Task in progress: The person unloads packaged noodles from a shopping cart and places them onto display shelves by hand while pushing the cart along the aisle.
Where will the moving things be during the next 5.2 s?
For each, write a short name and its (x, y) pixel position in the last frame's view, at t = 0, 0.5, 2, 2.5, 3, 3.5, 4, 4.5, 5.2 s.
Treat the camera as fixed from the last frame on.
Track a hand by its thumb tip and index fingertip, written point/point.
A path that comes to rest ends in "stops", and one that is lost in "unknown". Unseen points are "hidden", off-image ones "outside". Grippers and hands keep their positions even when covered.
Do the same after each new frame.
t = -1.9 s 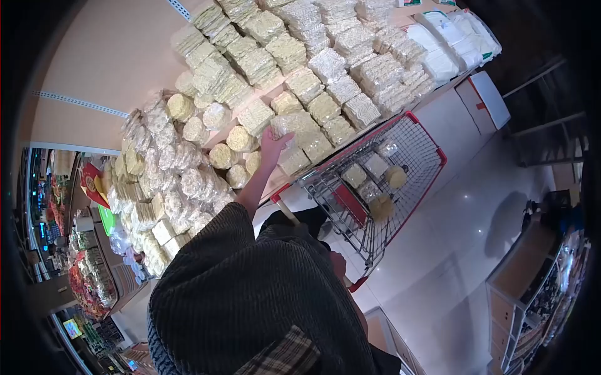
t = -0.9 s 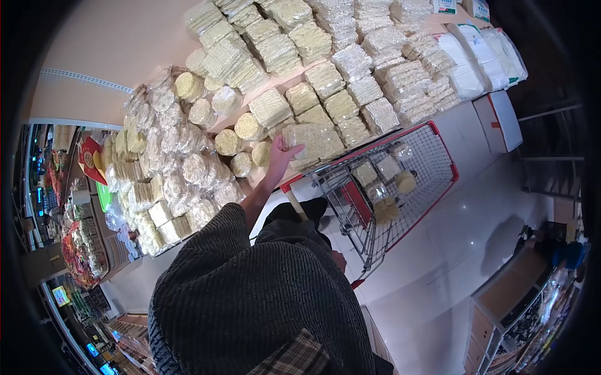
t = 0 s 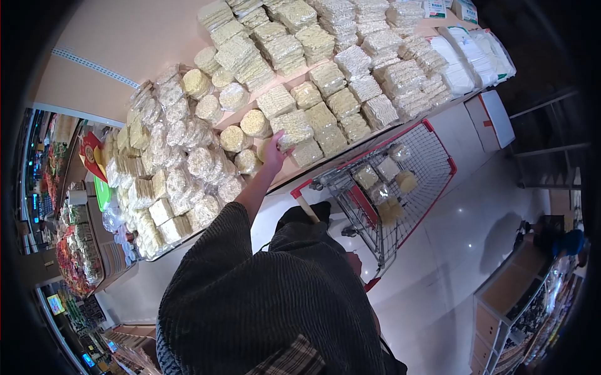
red-trimmed wire shopping cart: (387, 190) (388, 195) (403, 221) (431, 210) (453, 200) (465, 197) (472, 188) (466, 174) (463, 168)
left hand: (280, 132)/(283, 131) (280, 129)/(278, 129) (341, 232)/(329, 220) (369, 217)/(358, 206) (400, 201)/(388, 192) (416, 192)/(405, 182) (427, 185)/(415, 178) (426, 178)/(416, 174) (424, 175)/(416, 173)
right hand: (343, 257)/(345, 260) (342, 258)/(344, 260) (355, 272)/(358, 275) (371, 264)/(372, 265) (390, 247)/(389, 253) (408, 241)/(407, 246) (418, 235)/(416, 239) (417, 231)/(417, 234) (420, 227)/(423, 229)

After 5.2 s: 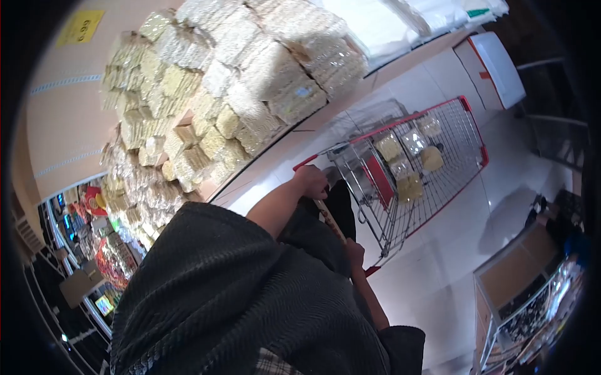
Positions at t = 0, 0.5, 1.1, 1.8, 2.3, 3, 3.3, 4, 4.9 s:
red-trimmed wire shopping cart: (408, 167) (413, 164) (406, 154) (409, 163) (403, 166) (403, 166) (403, 166) (403, 166) (430, 161)
pack of white square noodles: (401, 169) (401, 169) (402, 162) (406, 180) (310, 154) (227, 115) (230, 101) stops
left hand: (323, 193)/(314, 189) (323, 194)/(314, 191) (321, 190)/(311, 188) (322, 194)/(317, 187) (263, 148)/(279, 141) (218, 121)/(227, 116) (219, 110)/(228, 105) (225, 115)/(217, 116) (337, 160)/(319, 160)
right hand: (338, 245)/(346, 246) (406, 179)/(421, 184) (395, 161)/(413, 172) (409, 202)/(422, 191) (312, 182)/(333, 160) (229, 175)/(232, 170) (132, 354)/(135, 362) outside (401, 246)/(411, 250)

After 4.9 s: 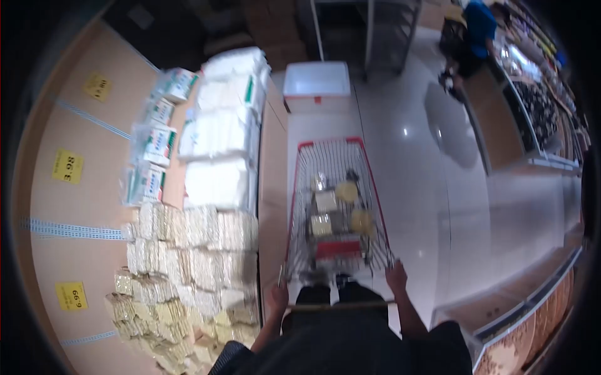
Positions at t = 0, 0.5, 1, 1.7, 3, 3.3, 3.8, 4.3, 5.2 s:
red-trimmed wire shopping cart: (336, 211) hidden hidden (330, 240) (319, 300) (316, 317) (317, 336) (316, 349) (336, 371)

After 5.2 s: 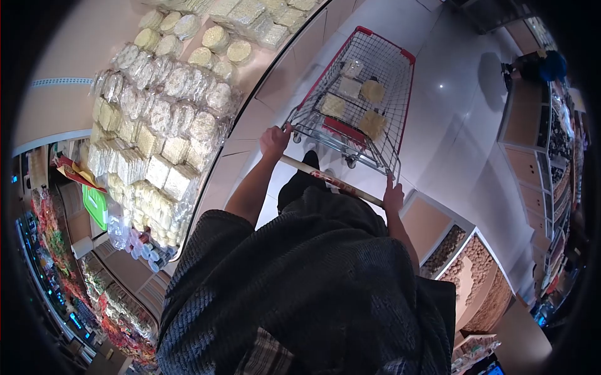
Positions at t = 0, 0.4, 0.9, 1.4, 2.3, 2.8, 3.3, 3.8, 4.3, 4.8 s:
red-trimmed wire shopping cart: (357, 101) (360, 123) (356, 133) (348, 141) (354, 151) (351, 150) (344, 158) (342, 164) (338, 170) (337, 170)
clear bag of yellow noodle nests: (372, 124) (372, 124) (372, 124) (372, 124) (372, 124) (372, 124) (372, 124) (372, 124) (372, 124) (354, 180)
left hand: (290, 123)/(279, 135) (298, 164)/(286, 173) (294, 179)/(281, 188) (282, 187)/(271, 195) (281, 190)/(272, 194) (279, 195)/(267, 201) (274, 202)/(263, 211) (270, 212)/(259, 220) (266, 221)/(258, 232) (265, 224)/(257, 234)
right hand: (390, 176)/(394, 188) (394, 204)/(398, 213) (389, 217)/(393, 226) (377, 227)/(382, 235) (369, 240)/(372, 247) (367, 242)/(369, 249) (363, 246)/(367, 252) (361, 248)/(371, 248) (350, 193)/(366, 193) (352, 184)/(364, 190)

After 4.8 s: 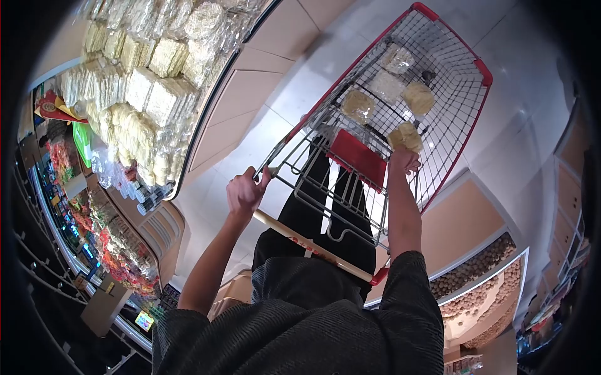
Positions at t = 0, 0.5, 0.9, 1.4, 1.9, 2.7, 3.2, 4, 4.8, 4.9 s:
red-trimmed wire shopping cart: (387, 117) (383, 113) (386, 114) (395, 117) (395, 117) (395, 117) (392, 112) (388, 110) (389, 96) (388, 90)
clear bag of yellow noodle nests: (405, 139) (405, 138) (408, 134) (213, 213) (166, 191) (141, 161) (161, 165) (168, 164) stops
left hand: (267, 169)/(253, 183) (265, 169)/(252, 183) (263, 170)/(250, 184) (172, 206)/(213, 206) (129, 226)/(132, 198) (121, 205)/(122, 181) (145, 182)/(146, 183) (227, 162)/(224, 149) (230, 114)/(226, 109) (233, 106)/(228, 103)
right hand: (402, 143)/(415, 156) (406, 140)/(415, 148) (408, 149)/(420, 150) (214, 278)/(205, 273) (178, 251)/(166, 243) (226, 216)/(223, 202) (336, 242)/(351, 240) (365, 245)/(372, 249) (365, 230)/(369, 242) (368, 228)/(371, 239)

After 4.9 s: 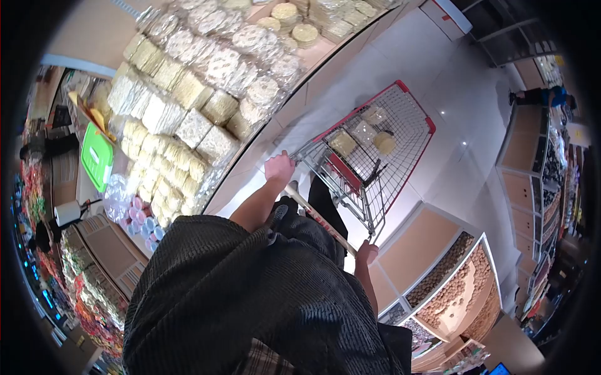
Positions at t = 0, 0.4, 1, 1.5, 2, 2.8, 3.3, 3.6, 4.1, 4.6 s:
red-trimmed wire shopping cart: (364, 153) (371, 145) (371, 124) (374, 119) (377, 110) (382, 115) (381, 116) (381, 113) (381, 109) (382, 105)
pack of round yellow noodles: (384, 142) (384, 142) (384, 142) (384, 142) (384, 142) (392, 112) (396, 108) (370, 70) (304, 39) (298, 38)
left hand: (291, 162)/(284, 159) (301, 145)/(296, 146) (307, 127)/(301, 128) (311, 114)/(306, 116) (321, 98)/(316, 98) (401, 105)/(394, 93) (402, 99)/(388, 95) (372, 60)/(369, 68) (305, 41)/(300, 49) (293, 45)/(291, 48)
right hand: (367, 240)/(369, 249) (376, 230)/(374, 238) (393, 205)/(393, 213) (399, 192)/(399, 201) (409, 177)/(408, 186) (408, 180)/(407, 185) (410, 176)/(410, 183) (411, 175)/(411, 183) (412, 173)/(412, 182) (416, 166)/(417, 174)

